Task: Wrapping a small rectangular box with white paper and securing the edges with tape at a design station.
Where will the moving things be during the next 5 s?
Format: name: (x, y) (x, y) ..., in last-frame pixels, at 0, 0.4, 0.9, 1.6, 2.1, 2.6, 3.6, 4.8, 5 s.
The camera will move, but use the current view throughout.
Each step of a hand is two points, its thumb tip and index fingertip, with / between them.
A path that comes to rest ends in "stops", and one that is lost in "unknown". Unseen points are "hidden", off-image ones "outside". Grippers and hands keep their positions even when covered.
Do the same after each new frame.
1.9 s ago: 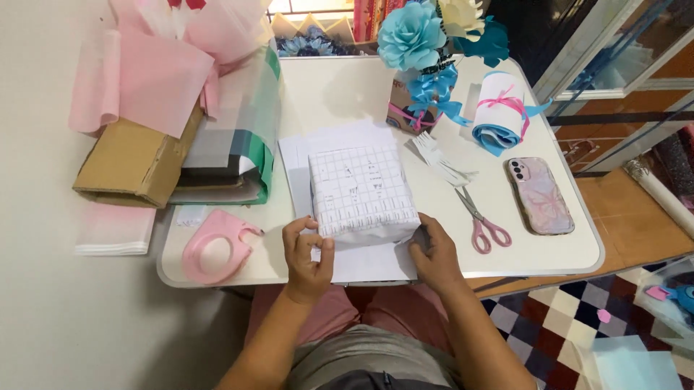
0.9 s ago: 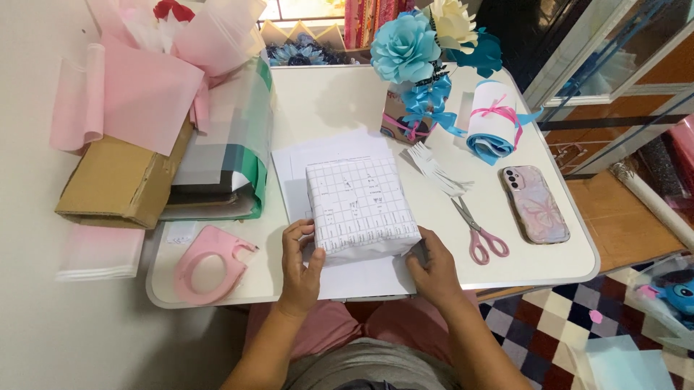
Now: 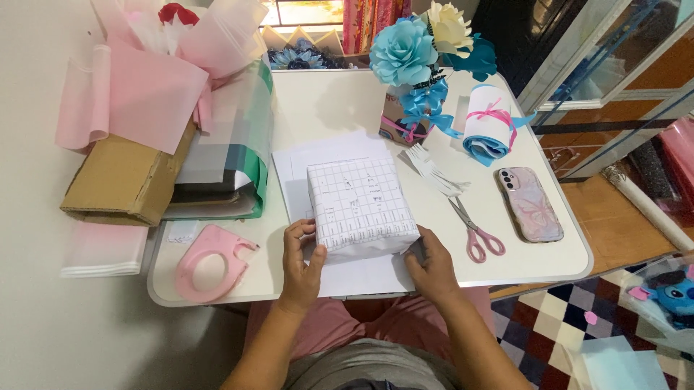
box wrapped in white grid paper: (361, 205) (361, 205) (361, 205) (361, 205) (361, 205) (361, 205) (423, 240) (456, 194) (454, 194)
white sheet with printed grid: (363, 275) (363, 275) (363, 275) (363, 275) (363, 275) (363, 275) (363, 275) (350, 205) (349, 201)
left hand: (322, 244)/(312, 228) (321, 244)/(313, 228) (321, 244)/(313, 228) (321, 245)/(315, 227) (322, 244)/(315, 229) (315, 248)/(313, 230) (401, 324)/(390, 286) (331, 273)/(345, 255) (308, 252)/(322, 232)
right hand: (410, 254)/(407, 227) (410, 253)/(407, 227) (411, 253)/(408, 226) (412, 253)/(408, 224) (411, 254)/(408, 228) (404, 260)/(405, 228) (489, 253)/(457, 226) (506, 235)/(469, 214) (505, 236)/(469, 216)

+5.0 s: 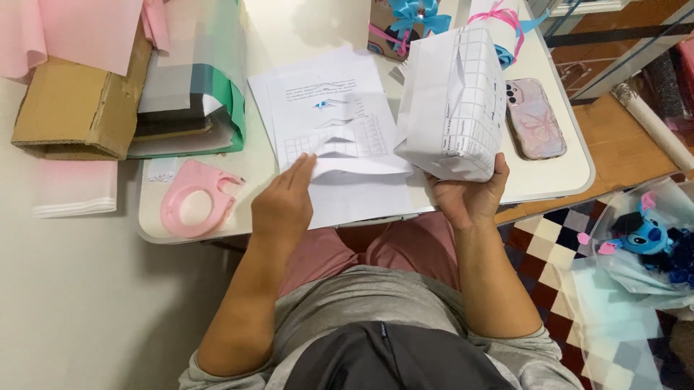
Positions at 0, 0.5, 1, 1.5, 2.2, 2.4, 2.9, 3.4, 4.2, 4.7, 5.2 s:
box wrapped in white grid paper: (452, 104) (454, 105) (475, 102) (411, 121) (369, 142) stops
pink tape dispenser: (200, 197) (200, 197) (200, 197) (200, 197) (200, 197) (200, 197) (200, 197) (200, 197) (200, 197) (202, 187) (260, 201)
white sheet with printed grid: (336, 121) (311, 100) (348, 144) (337, 173) (361, 214) (362, 212) (369, 209) (377, 189) (371, 188) (361, 222) (361, 222)
left hand: (298, 181)/(311, 159) (255, 168)/(265, 143) (319, 203)/(323, 201) (341, 231)/(346, 227) (346, 236)/(347, 228) (347, 236)/(347, 227) (335, 218)/(338, 213) (338, 198)/(329, 203) (327, 188)/(329, 187) (240, 198)/(218, 186) (295, 237)/(275, 230)
right hand: (507, 147)/(469, 130) (508, 149)/(469, 131) (518, 157)/(487, 135) (465, 151)/(448, 136) (413, 159)/(420, 143) (418, 163)/(425, 144) (402, 240)/(408, 200) (407, 191)/(415, 191) (410, 179)/(416, 179) (408, 211)/(419, 187) (370, 241)/(371, 231)

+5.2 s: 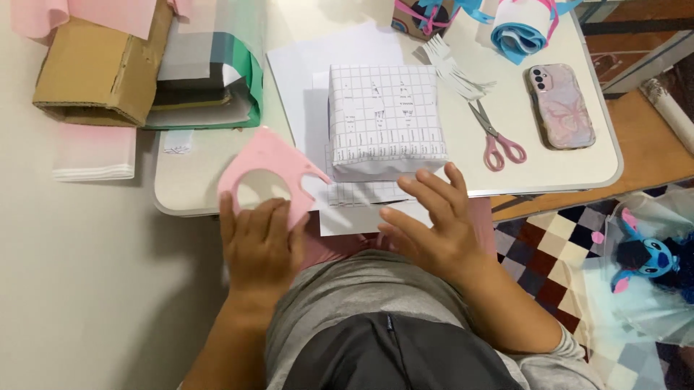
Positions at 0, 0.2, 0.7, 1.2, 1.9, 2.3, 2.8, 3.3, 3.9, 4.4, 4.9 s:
pink tape dispenser: (271, 177) (309, 195) (317, 193) (331, 222) (221, 176) stops
white sheet with printed grid: (369, 197) (369, 197) (369, 197) (369, 197) (379, 202) (380, 193) (381, 164) (378, 166) (341, 170) (323, 177) (322, 171)
left hand: (305, 215)/(284, 206) (334, 238)/(322, 219) (342, 235)/(329, 217) (316, 253)/(326, 245) (268, 196)/(242, 172) (354, 211)/(346, 185) (345, 172)/(338, 177) (341, 166)/(334, 169) (337, 163)/(347, 157) (334, 164)/(346, 157) (337, 162)/(344, 162)
right hand: (380, 221)/(382, 211) (366, 212)/(359, 211) (388, 215)/(392, 215) (446, 171)/(448, 171) (416, 220)/(411, 209) (430, 183)/(429, 179) (427, 166)/(433, 150) (419, 164)/(432, 141) (364, 172)/(354, 174) (350, 176)/(347, 173) (358, 157)/(353, 159)

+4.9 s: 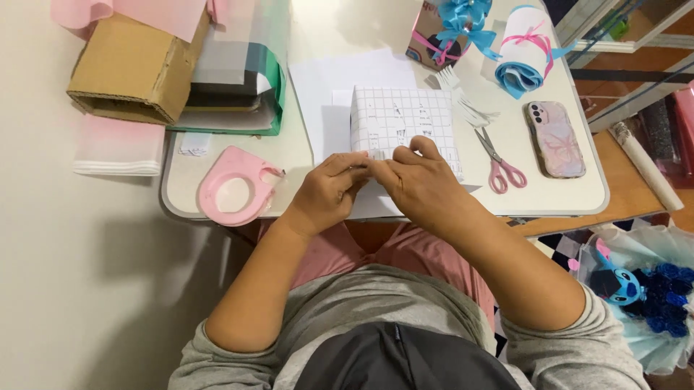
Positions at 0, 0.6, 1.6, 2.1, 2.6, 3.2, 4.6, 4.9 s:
pink tape dispenser: (237, 185) (237, 185) (237, 185) (237, 185) (237, 185) (237, 185) (235, 183) (273, 181)
white sheet with printed grid: (370, 182) (369, 187) (380, 187) (381, 187) (418, 184) (429, 185) (411, 185) (411, 185)
left hand: (364, 176)/(371, 176) (365, 176)/(370, 175) (364, 176)/(378, 170) (365, 176)/(381, 167) (389, 190)/(394, 162) (407, 186)/(413, 166) (263, 209)/(241, 205) (308, 220)/(286, 215)
right hand: (386, 172)/(383, 173) (384, 177)/(379, 181) (382, 166)/(394, 165) (385, 169)/(392, 167) (440, 200)/(455, 161) (446, 185)/(451, 168) (455, 208)/(476, 184) (427, 228)/(447, 204)

